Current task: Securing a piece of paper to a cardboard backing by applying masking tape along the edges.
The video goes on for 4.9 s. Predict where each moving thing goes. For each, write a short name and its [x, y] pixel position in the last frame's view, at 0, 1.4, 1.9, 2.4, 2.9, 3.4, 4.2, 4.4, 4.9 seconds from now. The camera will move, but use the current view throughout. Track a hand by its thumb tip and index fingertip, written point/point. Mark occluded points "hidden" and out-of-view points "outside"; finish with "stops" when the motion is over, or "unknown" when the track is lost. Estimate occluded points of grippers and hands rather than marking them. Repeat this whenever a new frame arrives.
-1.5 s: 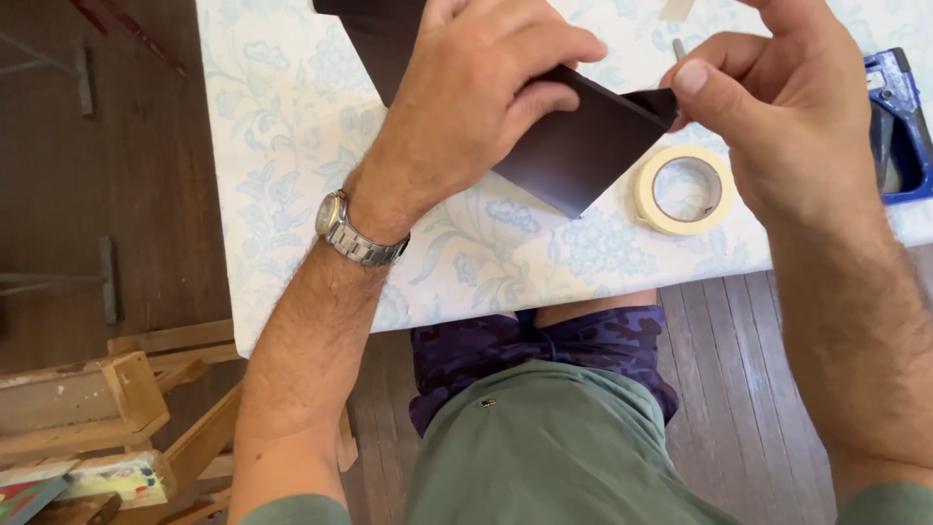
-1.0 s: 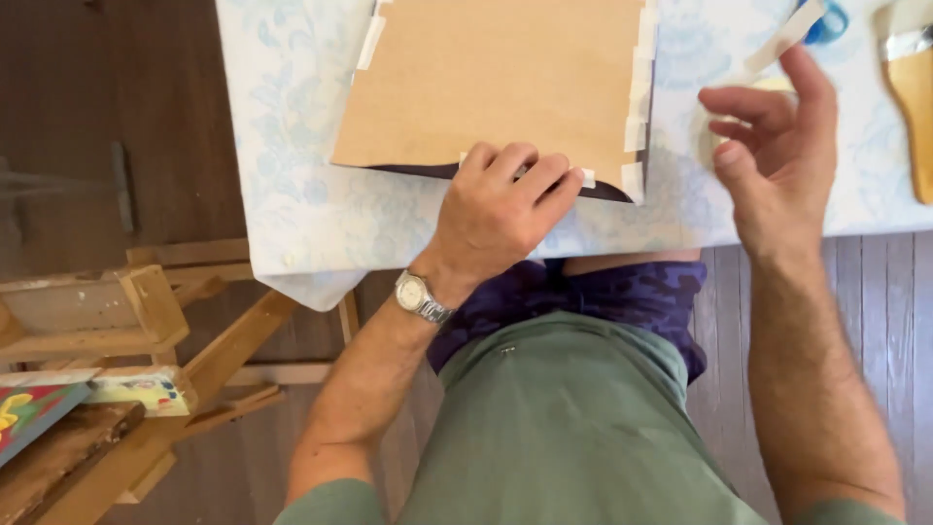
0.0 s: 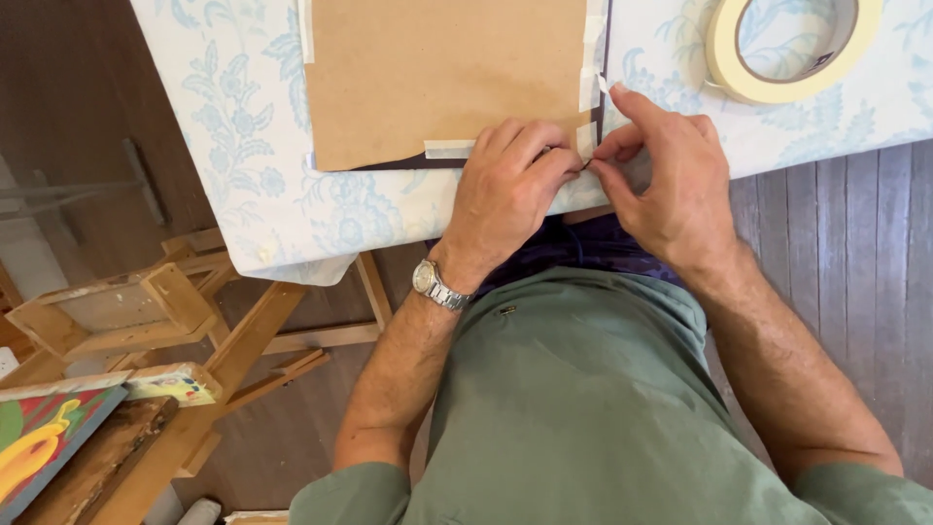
strip of masking tape: [604, 86] [622, 136] [616, 117] [631, 94] [646, 124] [590, 152] [576, 149] stops
left hand: [572, 159]/[567, 170] [574, 157]/[568, 134] [572, 161]/[565, 158] [572, 158]/[570, 156] [579, 146]/[568, 158] [577, 140]/[564, 155] [564, 136]/[562, 153] stops
right hand: [602, 164]/[614, 99] [588, 171]/[620, 130] [581, 165]/[612, 119] [591, 161]/[631, 100] [656, 130]/[663, 124] [603, 159]/[628, 109] [588, 161]/[620, 147] [589, 155]/[616, 157] [586, 153]/[597, 167]

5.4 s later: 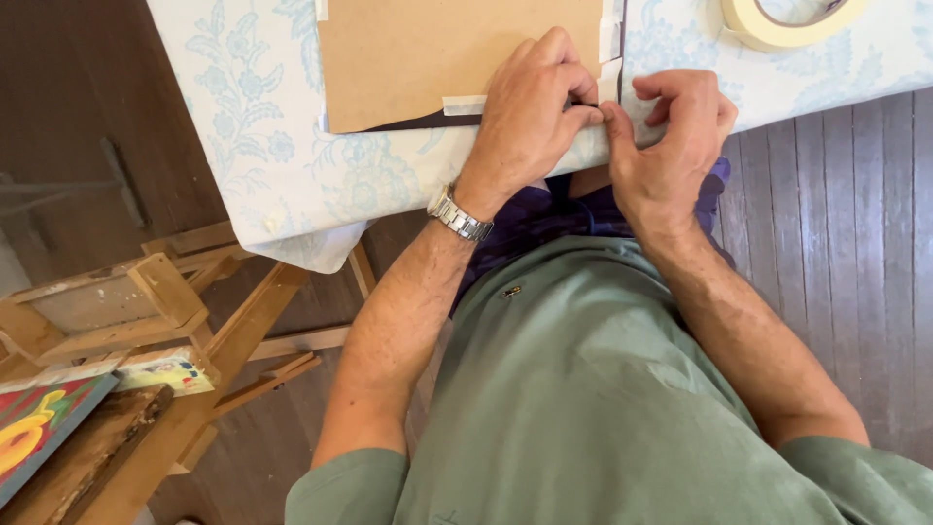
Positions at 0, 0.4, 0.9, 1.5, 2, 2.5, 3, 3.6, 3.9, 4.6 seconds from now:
roll of masking tape: [795, 6] [795, 6] [795, 6] [795, 6] [795, 6] [795, 6] [795, 6] [746, 39] [714, 60] [720, 138]
left hand: [608, 114]/[585, 112] [610, 113]/[587, 110] [606, 104]/[590, 108] [593, 91]/[587, 106] [588, 95]/[583, 99] [606, 105]/[577, 53] [607, 97]/[578, 51] [620, 87]/[589, 47] [700, 106]/[695, 47] [581, 125]/[588, 135]
right hand: [608, 108]/[643, 91] [609, 98]/[623, 66] [608, 60]/[619, 61] [619, 53]/[620, 65] [614, 53]/[623, 63] [604, 42]/[642, 43] [610, 96]/[648, 84] unknown

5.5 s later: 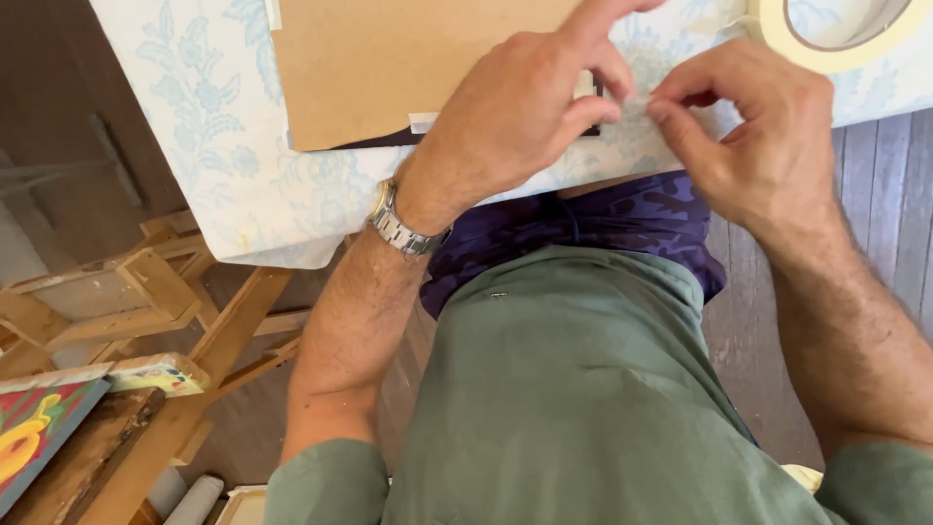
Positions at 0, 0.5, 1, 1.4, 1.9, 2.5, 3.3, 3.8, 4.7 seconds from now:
cardboard backing with dark paper: [426, 51] [439, 40] outside [489, 44] stops
left hand: [617, 109]/[656, 3] [447, 150]/[433, 103] [362, 64]/[318, 23] [439, 186]/[436, 191] [453, 173]/[440, 176] [422, 181]/[418, 180] [453, 163]/[444, 172] [459, 158]/[446, 171] [462, 157]/[404, 120]

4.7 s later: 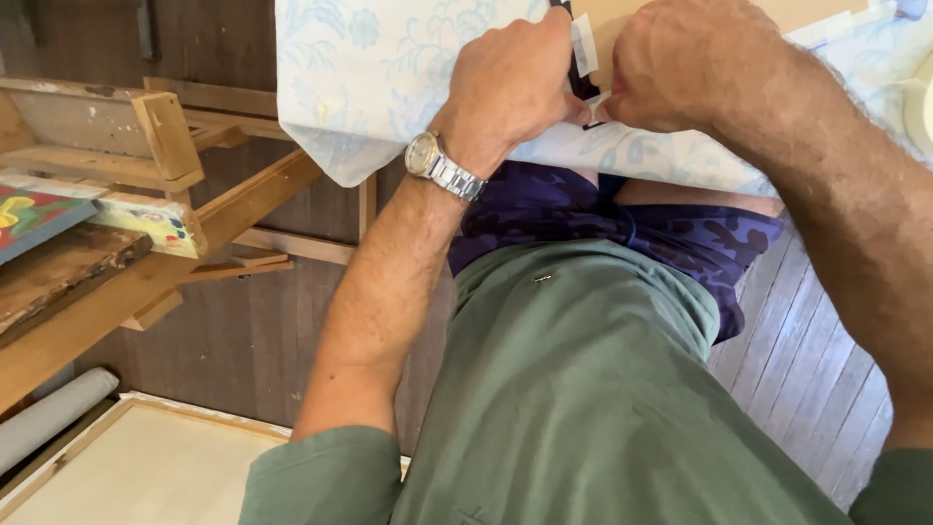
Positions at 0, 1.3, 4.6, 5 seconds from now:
strip of masking tape: hidden hidden outside [754, 67]
left hand: [587, 118]/[549, 57] [588, 102]/[575, 87] outside [750, 90]/[760, 29]
right hand: [603, 104]/[662, 94] [878, 148]/outside outside [795, 62]/[790, 65]

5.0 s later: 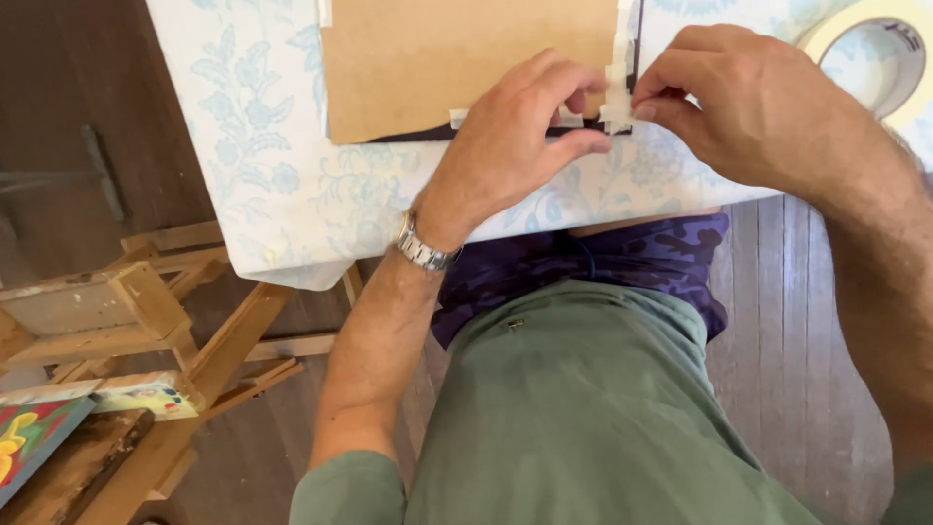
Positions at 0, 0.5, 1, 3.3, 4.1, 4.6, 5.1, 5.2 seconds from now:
cardboard backing with dark paper: [474, 47] [474, 47] [474, 47] [474, 47] [474, 47] outside [571, 38] [566, 17]
strip of masking tape: [614, 114] [592, 129] [588, 129] [585, 126] [585, 126] [585, 126] hidden hidden
left hand: [610, 142]/[597, 94] [589, 120]/[556, 132] [585, 118]/[561, 127] [514, 92]/[535, 73] [542, 103]/[533, 97] [541, 148]/[529, 163] [467, 248]/[447, 248] [456, 253]/[437, 255]
right hand: [642, 106]/[641, 106] [602, 112]/[623, 112] [591, 115]/[622, 111] [586, 116]/[647, 95] [677, 70]/[718, 4] unknown

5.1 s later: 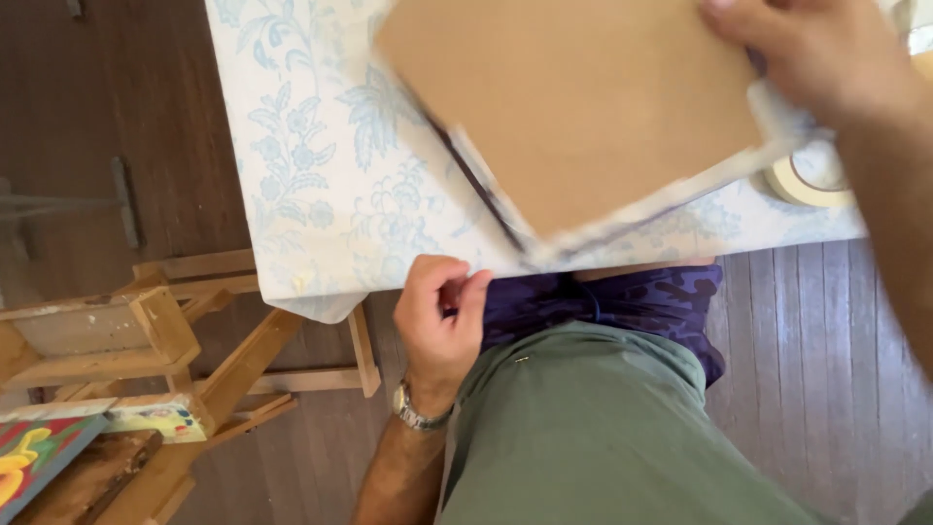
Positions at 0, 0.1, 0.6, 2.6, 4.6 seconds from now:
cardboard backing with dark paper: [583, 95] [579, 80] [574, 69] stops
roll of masking tape: [816, 165] [816, 165] [836, 146] [739, 145] [767, 107]
left hand: [487, 271]/[468, 270] [477, 275]/[460, 276] [514, 260]/[506, 255] [485, 239]/[467, 204] [486, 106]/[483, 89]
right hand: [725, 13]/[731, 45] [699, 69]/[696, 90] [771, 196]/[819, 155] [679, 163]/[696, 114] unknown

